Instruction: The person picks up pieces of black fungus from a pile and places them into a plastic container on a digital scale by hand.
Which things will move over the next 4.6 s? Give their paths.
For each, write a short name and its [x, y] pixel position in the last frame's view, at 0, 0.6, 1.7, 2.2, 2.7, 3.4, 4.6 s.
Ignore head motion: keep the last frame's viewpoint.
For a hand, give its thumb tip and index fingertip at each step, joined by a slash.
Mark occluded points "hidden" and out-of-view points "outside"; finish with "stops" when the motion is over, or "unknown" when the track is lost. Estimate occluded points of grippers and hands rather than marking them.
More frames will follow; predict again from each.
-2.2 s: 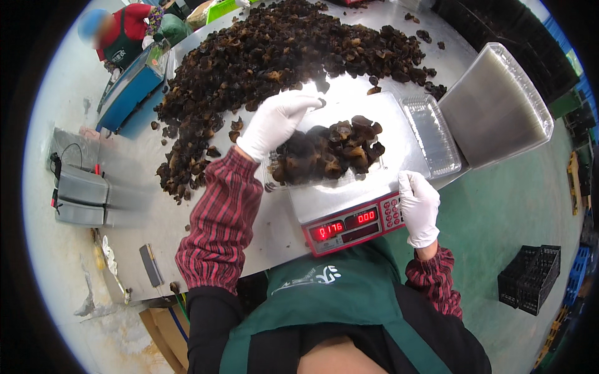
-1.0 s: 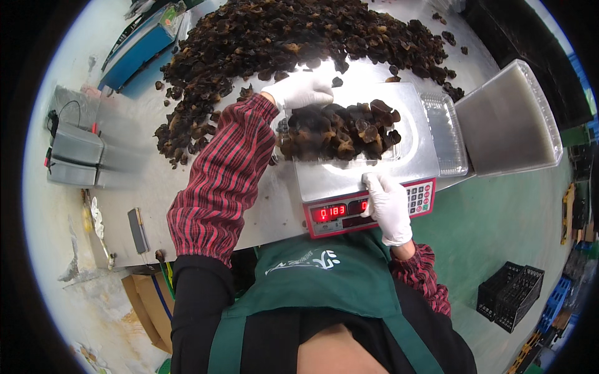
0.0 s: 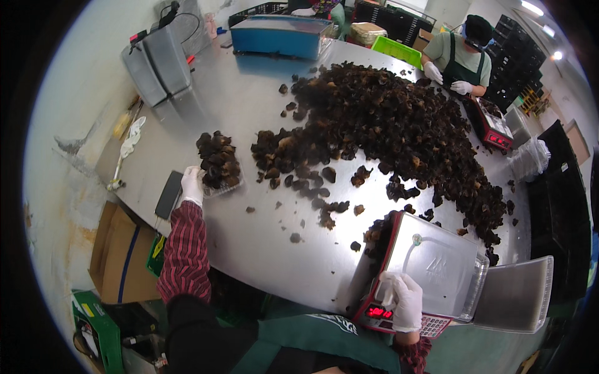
clear plastic tray of black fungus: [219, 165] [227, 109] [227, 109] [227, 109] [227, 109] [227, 109] hidden
left hand: [195, 167]/[196, 167] [299, 118]/[297, 108] [365, 197]/[376, 183] [371, 134]/[373, 114] [346, 219]/[360, 206] [330, 267]/[343, 248] [363, 247]/[367, 230]
right hand: [396, 276]/[384, 278] [480, 294]/[476, 300] [457, 298]/[456, 303] [458, 298]/[458, 303] [459, 295]/[459, 300] stops

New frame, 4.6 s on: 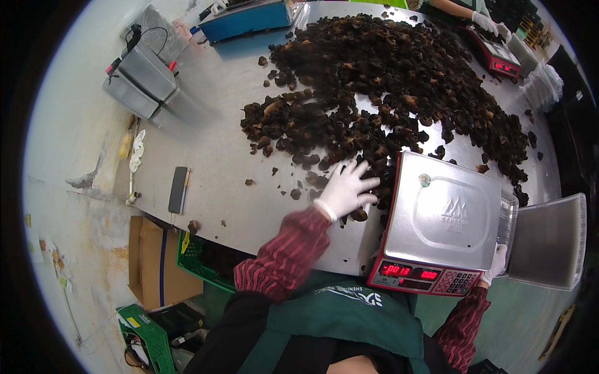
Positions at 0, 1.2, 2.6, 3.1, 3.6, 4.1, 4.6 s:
clear plastic tray: [506, 229] [506, 229] [506, 229] [506, 229] [506, 229] [504, 221] [421, 192]
handful of black fungus: hidden hidden hidden hidden [353, 194] [340, 195] [446, 213]
left hand: [372, 199]/[374, 180] [328, 180]/[330, 171] [364, 194]/[375, 174] [329, 216]/[336, 199] [357, 225]/[365, 196] [337, 198]/[341, 189] [435, 215]/[444, 209]
right hand: [495, 241]/[495, 249] [495, 242]/[495, 249] [494, 243]/[494, 249] [495, 245]/[494, 250] [489, 247]/[486, 246] [503, 243]/[501, 249] [440, 243]/[441, 235]

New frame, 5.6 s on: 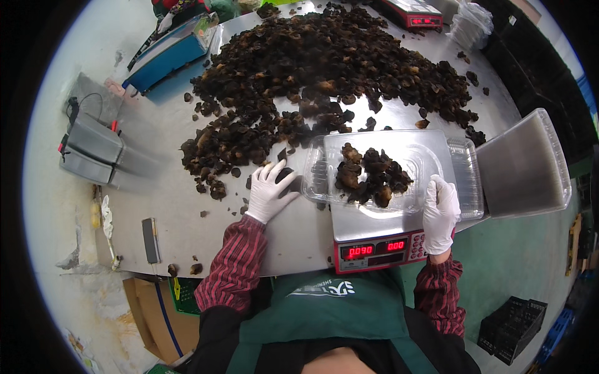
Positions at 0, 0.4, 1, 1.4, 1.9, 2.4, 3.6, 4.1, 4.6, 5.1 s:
handful of black fungus: [279, 176] [266, 182] [367, 164] [349, 167] hidden hidden hidden hidden hidden hidden
left hand: [297, 195]/[296, 172] [294, 193]/[293, 184] [375, 182]/[380, 153] [263, 198]/[254, 183] [288, 181]/[288, 169] [298, 154]/[293, 150] [290, 174]/[293, 163] [307, 177]/[313, 160] [289, 156]/[292, 146] [276, 155]/[278, 149]
right hand: [432, 185]/[434, 178] [427, 186]/[430, 178] [420, 178]/[423, 171] [432, 179]/[435, 172] [430, 185]/[432, 179] [432, 190]/[435, 184] [434, 187]/[438, 175] [437, 190]/[442, 179] [441, 191]/[445, 180] [442, 194]/[447, 183]

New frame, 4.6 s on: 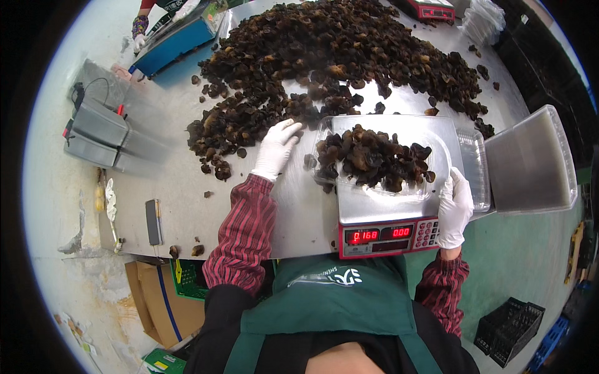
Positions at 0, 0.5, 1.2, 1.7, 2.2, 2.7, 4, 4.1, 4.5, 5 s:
clear plastic tray: [372, 155] [372, 155] [372, 155] [372, 155] [372, 155] [372, 155] [372, 155] [372, 155] [372, 155] [344, 182]
left hand: [296, 138]/[299, 128] [282, 137]/[285, 131] [322, 186]/[323, 174] [313, 128]/[318, 119] [339, 155]/[352, 137] [331, 146]/[336, 118] [332, 123]/[343, 118] [333, 122]/[343, 116] [332, 107]/[339, 96] [328, 158]/[326, 162]
right hand: [448, 179]/[453, 169] [449, 182]/[454, 172] [450, 182]/[453, 172] [452, 182]/[456, 171] [449, 183]/[452, 173] [449, 186]/[453, 177] [450, 193]/[448, 190] [453, 194]/[451, 190] [439, 199]/[435, 201] [385, 200]/[378, 213]

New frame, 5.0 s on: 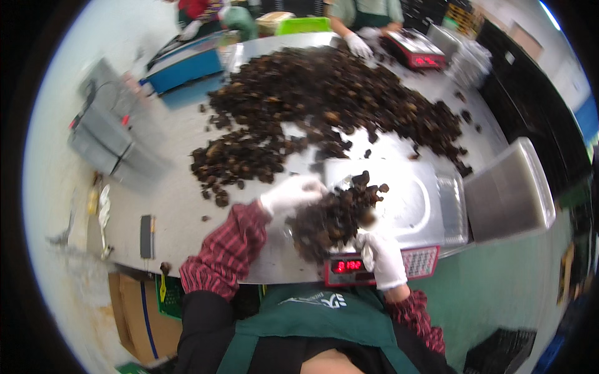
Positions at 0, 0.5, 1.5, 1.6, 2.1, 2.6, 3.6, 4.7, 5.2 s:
clear plastic tray: [335, 217] [199, 210] [169, 128] [169, 128] [169, 128] [169, 128] hidden hidden hidden
small scrap of black fungus: [184, 269] [184, 269] [184, 269] [184, 269] [184, 269] [184, 269] hidden [183, 281] hidden
left hand: [322, 195]/[320, 198] [180, 219]/[182, 221] [275, 170]/[271, 151] [289, 195]/[285, 175] [289, 168]/[287, 149] [291, 179]/[293, 172] [210, 241]/[207, 230] [186, 278]/[182, 280] [228, 193]/[223, 188]
right hand: [370, 233]/[363, 244] [315, 233]/[307, 237] [462, 206]/[467, 208] [458, 214]/[464, 217] [459, 221]/[461, 223] [459, 222]/[461, 224] [460, 221]/[463, 221] stops

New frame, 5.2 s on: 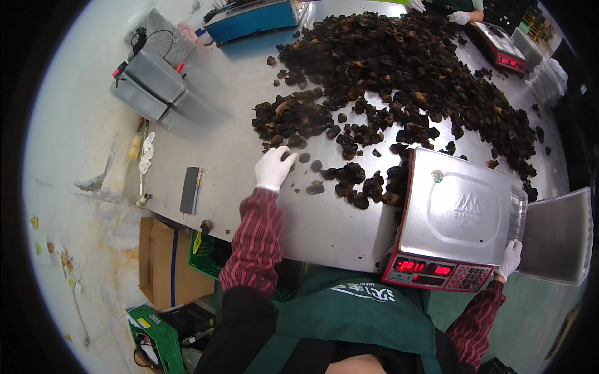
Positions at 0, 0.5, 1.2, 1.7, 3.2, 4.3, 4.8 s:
clear plastic tray: [517, 221] [517, 221] [517, 221] [517, 221] [514, 224] [447, 191] [444, 191]
handful of black fungus: hidden hidden hidden [360, 183] [366, 186] [465, 197] [447, 197]
left hand: [290, 158]/[284, 152] [257, 205]/[256, 202] [318, 142]/[315, 120] [341, 183]/[340, 162] [365, 195]/[371, 187] [458, 224]/[466, 213] [382, 141]/[378, 128]
right hand: [512, 240]/[515, 240] [512, 243]/[515, 243] [512, 241]/[514, 242] [512, 244]/[515, 244] [495, 244]/[494, 239] [461, 240]/[465, 235] [492, 236]/[498, 230]

